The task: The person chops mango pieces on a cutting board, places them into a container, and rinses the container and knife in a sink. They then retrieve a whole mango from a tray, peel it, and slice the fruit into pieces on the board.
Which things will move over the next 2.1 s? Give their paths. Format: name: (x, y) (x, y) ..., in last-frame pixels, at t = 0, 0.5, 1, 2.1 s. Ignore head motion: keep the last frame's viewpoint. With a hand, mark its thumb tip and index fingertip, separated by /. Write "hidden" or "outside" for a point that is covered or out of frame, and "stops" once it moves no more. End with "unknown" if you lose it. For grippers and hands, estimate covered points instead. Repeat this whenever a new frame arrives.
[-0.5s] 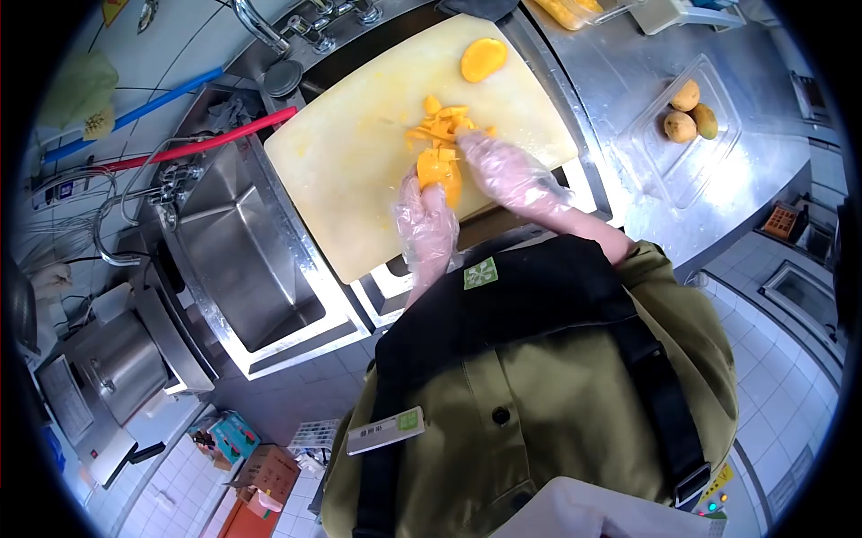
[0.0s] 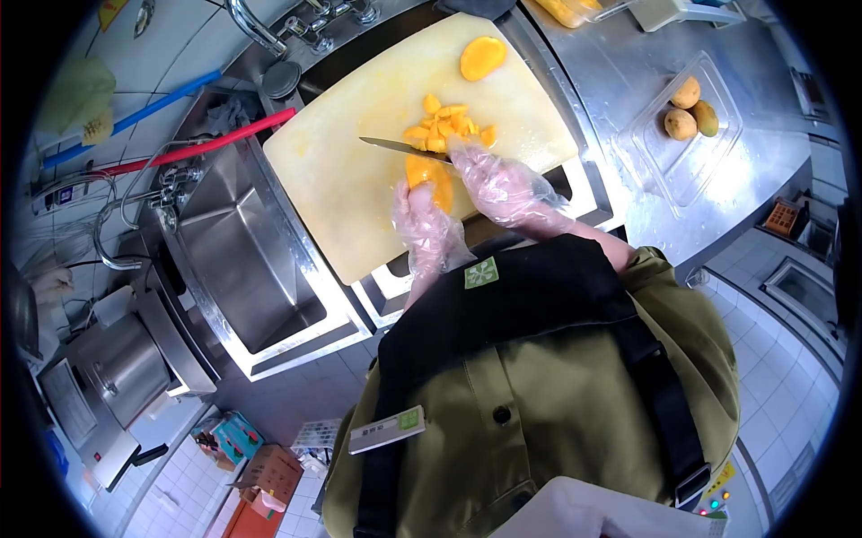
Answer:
kitchen knife: (415, 151) (451, 141) (487, 133) (509, 117)
partly cut mango piece: (430, 180) (415, 178) (332, 82) hidden
oval mango half: (482, 58) (482, 58) (482, 58) (494, 128)
left hand: (421, 185)/(424, 176) (411, 188)/(404, 181) (329, 80)/(332, 88) (496, 142)/(484, 100)
right hand: (472, 176)/(456, 145) (470, 171)/(463, 164) (518, 170)/(514, 159) (580, 139)/(573, 102)

